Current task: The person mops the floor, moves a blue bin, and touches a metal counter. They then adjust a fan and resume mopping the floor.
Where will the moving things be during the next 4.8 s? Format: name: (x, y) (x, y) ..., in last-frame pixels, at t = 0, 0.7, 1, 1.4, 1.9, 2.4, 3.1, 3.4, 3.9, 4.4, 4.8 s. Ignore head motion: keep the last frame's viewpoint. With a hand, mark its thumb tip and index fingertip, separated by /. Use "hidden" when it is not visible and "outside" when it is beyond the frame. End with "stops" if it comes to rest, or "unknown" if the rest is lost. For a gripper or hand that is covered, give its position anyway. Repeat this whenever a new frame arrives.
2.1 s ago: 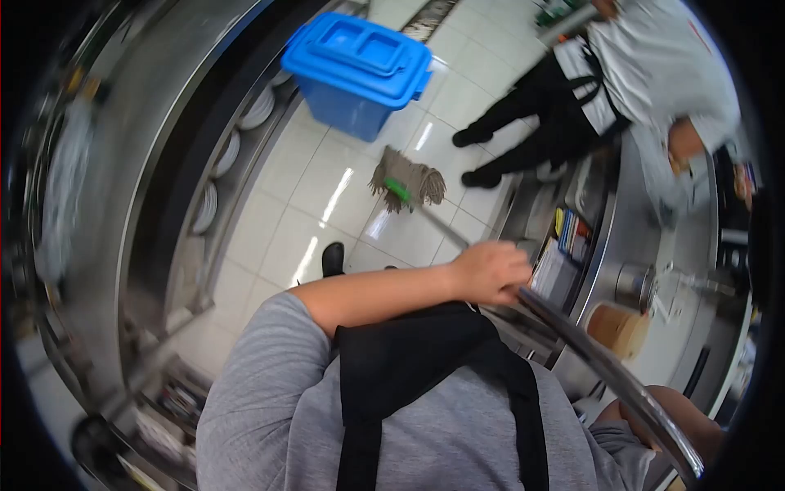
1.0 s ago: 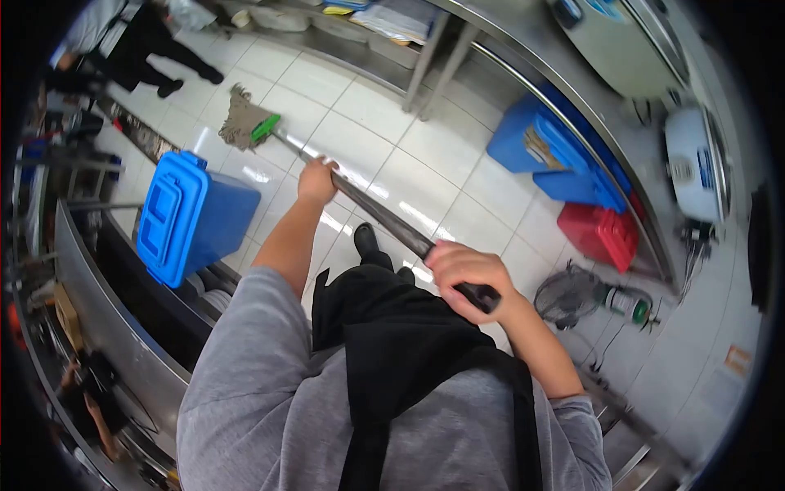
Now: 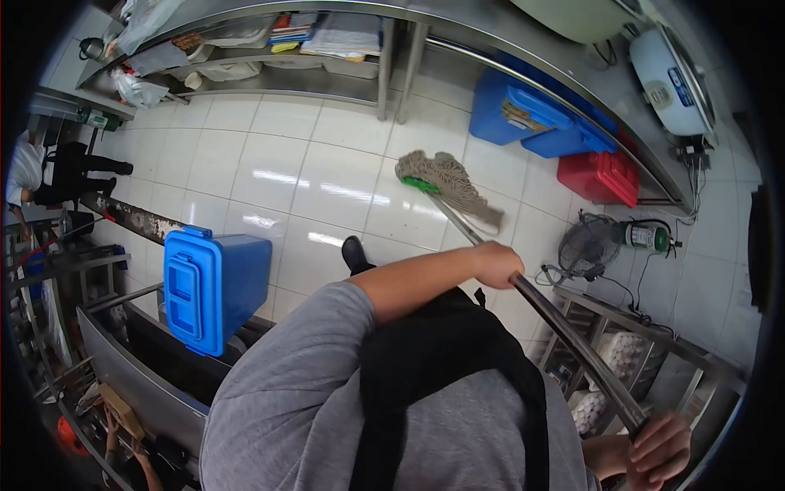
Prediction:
string mop with metal handle and green clamp: (471, 236) (211, 158) (182, 149) (179, 153) (129, 148) (97, 128) (81, 128) (93, 100) (103, 101) (104, 105) hidden
left hand: (512, 284)/(506, 277) (248, 163)/(244, 158) (214, 143)/(208, 141) (178, 110)/(176, 127) (127, 123)/(127, 131) (132, 150)/(127, 156) (119, 182)/(123, 191) (76, 179)/(77, 183) (90, 187)/(93, 198) (105, 155)/(111, 163) (124, 143)/(133, 146)
right hand: (650, 489)/(658, 473) (244, 127)/(244, 131) (161, 85)/(153, 90) unknown

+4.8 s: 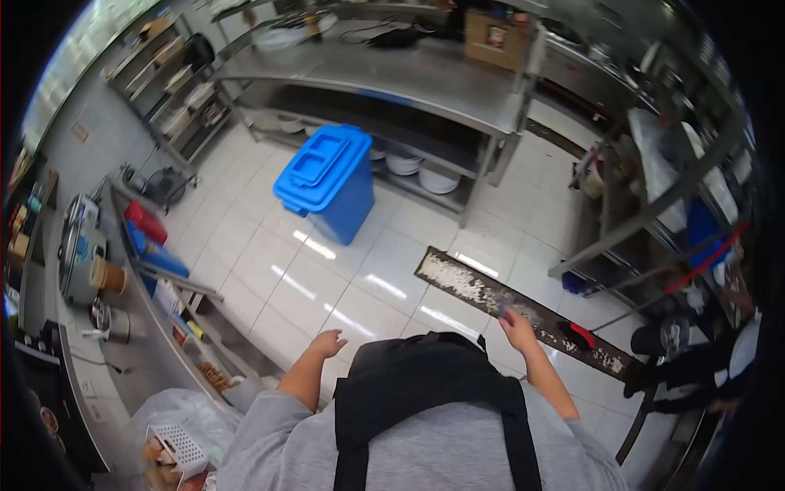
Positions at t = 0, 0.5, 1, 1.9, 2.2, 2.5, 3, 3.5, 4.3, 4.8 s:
blue plastic bin with lid: (329, 182) (329, 182) (329, 180) (320, 185) (288, 197) (262, 209) (209, 229) (187, 238) (182, 247) (177, 267)
left hand: (347, 338)/(340, 328) (308, 363)/(303, 362) (310, 203)/(311, 219) (262, 198)/(266, 206) (239, 226)/(246, 234) (220, 248)/(229, 250) (183, 209)/(180, 210) (166, 219)/(166, 219) (157, 226)/(157, 227) (147, 252)/(148, 254)
right hand: (500, 318)/(505, 307) (455, 301)/(467, 298) (365, 131)/(370, 137) (355, 160)/(357, 171) (304, 161)/(308, 171) (271, 166)/(278, 175) (221, 191)/(225, 199) (174, 192)/(172, 192) (162, 204)/(157, 212) (152, 228)/(146, 234)

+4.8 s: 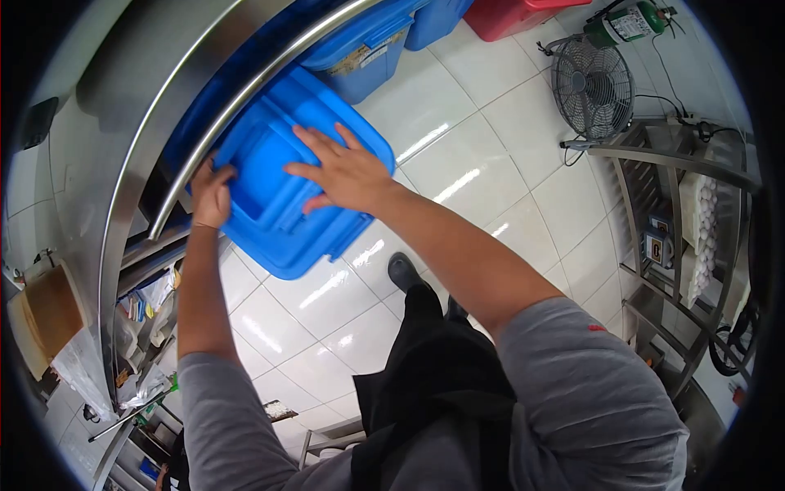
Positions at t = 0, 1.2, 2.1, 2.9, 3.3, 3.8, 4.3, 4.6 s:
blue plastic bin with lid: (285, 172) (256, 119) (277, 125) stops
black wire floor fan: (591, 87) (591, 87) (591, 87) (591, 87) (591, 87) (591, 87) (577, 77) (568, 73)
left hand: (228, 178)/(235, 170) (203, 129)/(184, 121) (444, 450)/(428, 436) (323, 325)/(290, 292) unknown
right hand: (308, 207)/(289, 169) (521, 340)/(520, 335) (615, 263)/(607, 256) (630, 307)/(623, 300) (664, 214)/(657, 206) (641, 85)/(642, 91) (607, 63)/(604, 63) (599, 53)/(596, 53)

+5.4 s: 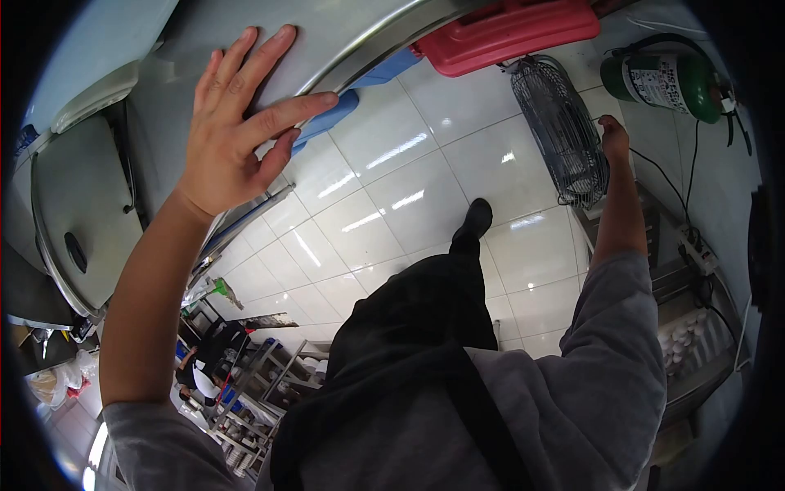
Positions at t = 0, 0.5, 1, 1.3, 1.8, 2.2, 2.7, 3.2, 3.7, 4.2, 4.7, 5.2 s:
black wire floor fan: (562, 130) (530, 142) (514, 171) (517, 168) (519, 166) (512, 166) stops
left hand: (277, 123)/(319, 94) (276, 123)/(325, 93) (280, 123)/(321, 90) (277, 134)/(324, 101) (309, 161)/(321, 133) (337, 389)/(341, 379) (295, 391)/(289, 384) (313, 402)/(312, 396) (311, 376)/(315, 372) (243, 372)/(245, 371) (260, 365)/(266, 365) (210, 354)/(210, 353)
right hand: (605, 120)/(600, 116) (552, 141)/(550, 139) (552, 166)/(549, 164) (552, 163)/(548, 161) (550, 172)/(556, 156) (492, 394)/(491, 387) (317, 306)/(324, 302) (272, 283)/(278, 279) (204, 401)/(207, 397) (185, 384)/(190, 383) (186, 373)/(187, 367) (180, 363)/(183, 361)

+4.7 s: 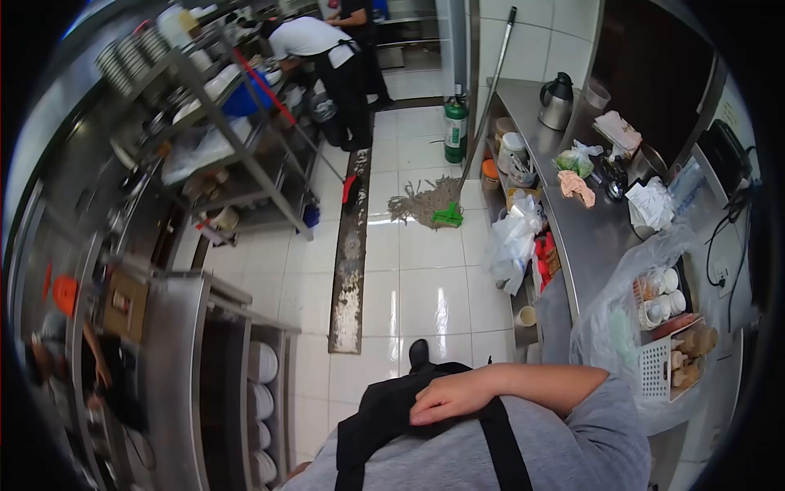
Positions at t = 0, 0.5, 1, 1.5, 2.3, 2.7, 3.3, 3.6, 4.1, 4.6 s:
string mop with metal handle and green clamp: (480, 135) (480, 135) (480, 135) (484, 130) (464, 241) (402, 227) (380, 330) (343, 457) outside (279, 405)
left hand: (319, 456)/(312, 451) (363, 204)/(364, 197) (389, 169)/(393, 166) (492, 98)/(489, 97) (438, 184)/(441, 180) (392, 217)/(400, 215) (343, 334)/(349, 347) (306, 448)/(307, 464) (270, 470)/(261, 479) (279, 383)/(263, 384)
right hand: (416, 419)/(430, 421) (436, 213)/(434, 232) (532, 169)/(534, 157) (483, 156)/(491, 151) (342, 87)/(374, 113) (304, 142)/(310, 148) (156, 209)/(168, 231) (159, 371)/(169, 380) (237, 458)/(240, 456) (204, 286)/(209, 284)

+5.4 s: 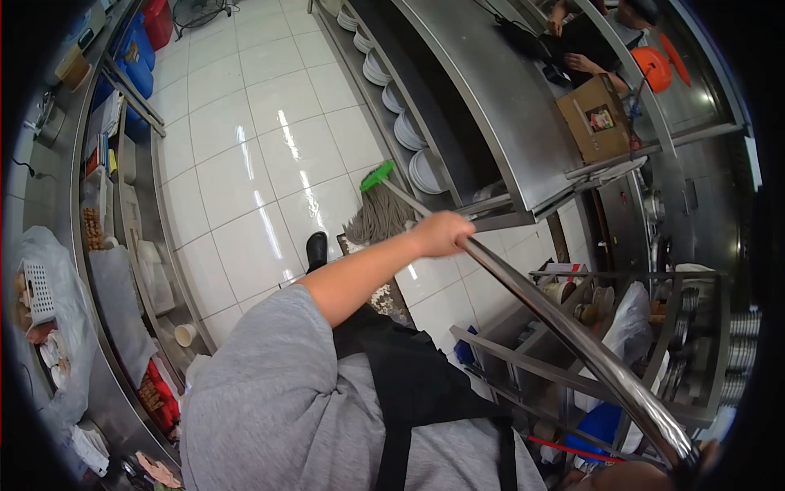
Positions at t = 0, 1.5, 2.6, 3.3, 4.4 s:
string mop with metal handle and green clamp: (423, 211) (360, 91) (327, 30) (364, 246) (411, 437)
left hand: (469, 245)/(458, 234) (424, 158)/(420, 146) (334, 60)/(344, 49) (385, 267)/(380, 260) (426, 469)/(428, 465)

